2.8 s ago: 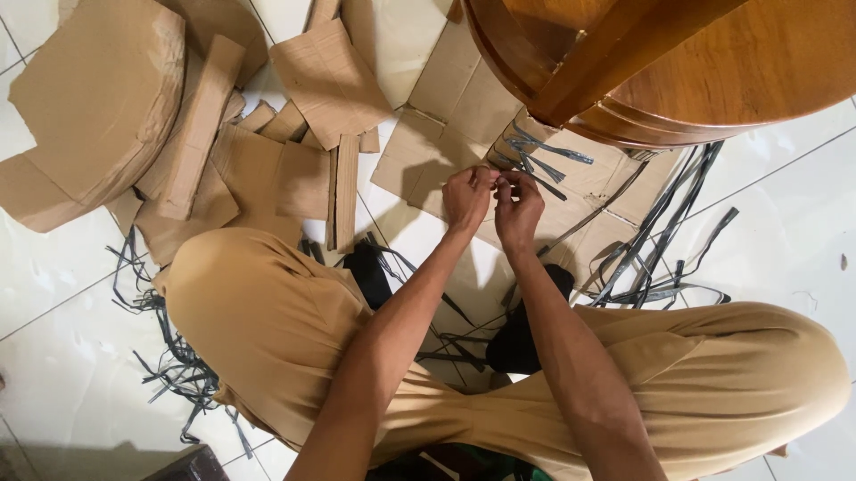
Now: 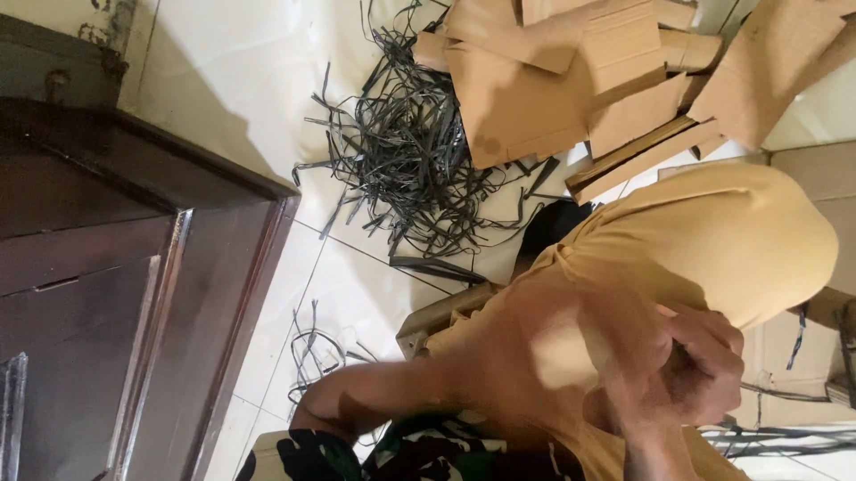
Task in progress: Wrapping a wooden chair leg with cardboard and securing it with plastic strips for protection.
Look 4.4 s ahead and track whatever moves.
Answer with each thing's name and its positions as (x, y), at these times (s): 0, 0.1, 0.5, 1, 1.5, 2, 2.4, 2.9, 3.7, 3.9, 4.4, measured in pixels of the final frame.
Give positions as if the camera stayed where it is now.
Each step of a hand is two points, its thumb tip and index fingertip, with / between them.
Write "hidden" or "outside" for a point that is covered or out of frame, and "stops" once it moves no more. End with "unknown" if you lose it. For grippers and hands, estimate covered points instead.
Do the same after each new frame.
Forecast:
thin black plastic strip: hidden hidden hidden (429, 124) (407, 98) outside (710, 288) (684, 290) (679, 263) (682, 270) (702, 282)
left hand: (596, 309)/(598, 310) (514, 176)/(517, 163) (432, 137)/(437, 136) (452, 126)/(430, 110) (411, 97)/(409, 86) (855, 358)/outside (765, 233)/(769, 228) (720, 263)/(763, 258) (647, 248)/(652, 247) (648, 257)/(653, 257) (669, 289)/(668, 288)
right hand: (648, 311)/(651, 316) (656, 317)/(657, 314) (638, 324)/(639, 323) (615, 311)/(622, 311) (639, 323)/(648, 323) outside (685, 335)/(675, 326) (694, 300)/(691, 297) (686, 302)/(692, 288) (694, 292)/(696, 285) (722, 292)/(723, 285)

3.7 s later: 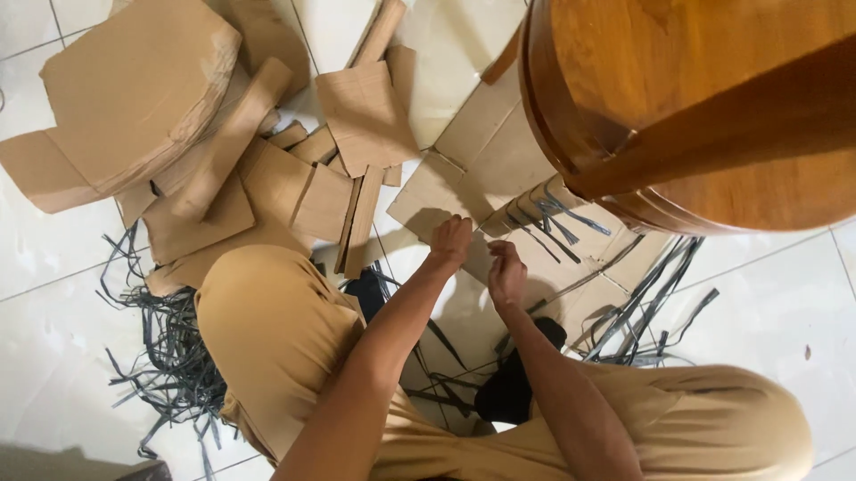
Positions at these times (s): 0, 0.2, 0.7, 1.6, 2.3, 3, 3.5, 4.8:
thin black plastic strip: (480, 234) (483, 238) (493, 239) (502, 237) (493, 234) (504, 231) (501, 234) (491, 238)
left hand: (460, 237)/(464, 234) (463, 246)/(467, 242) (486, 259)/(488, 257) (492, 236)/(481, 246) (463, 216)/(462, 218) (490, 234)/(485, 234) (492, 234)/(488, 234) (489, 233)/(482, 228)
right hand: (501, 259)/(493, 248) (495, 250)/(491, 244) (503, 239)/(499, 233) (500, 247)/(499, 245) (523, 248)/(516, 251) (537, 230)/(537, 235) (508, 242)/(506, 243) (491, 242)/(493, 248)

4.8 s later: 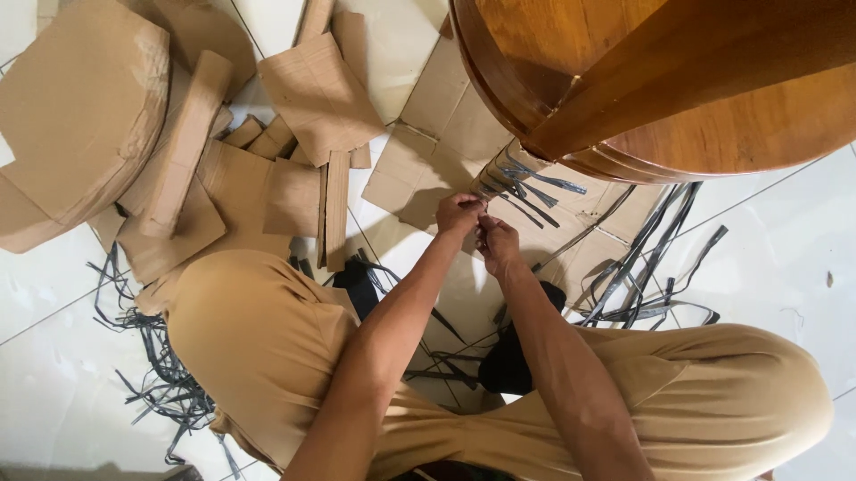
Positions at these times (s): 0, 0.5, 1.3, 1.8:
left hand: (481, 203)/(474, 199) (479, 203)/(476, 200) (477, 204)/(475, 203) (466, 194)/(467, 192)
right hand: (481, 214)/(484, 220) (486, 205)/(485, 210) (500, 202)/(492, 207) (517, 209)/(515, 210)

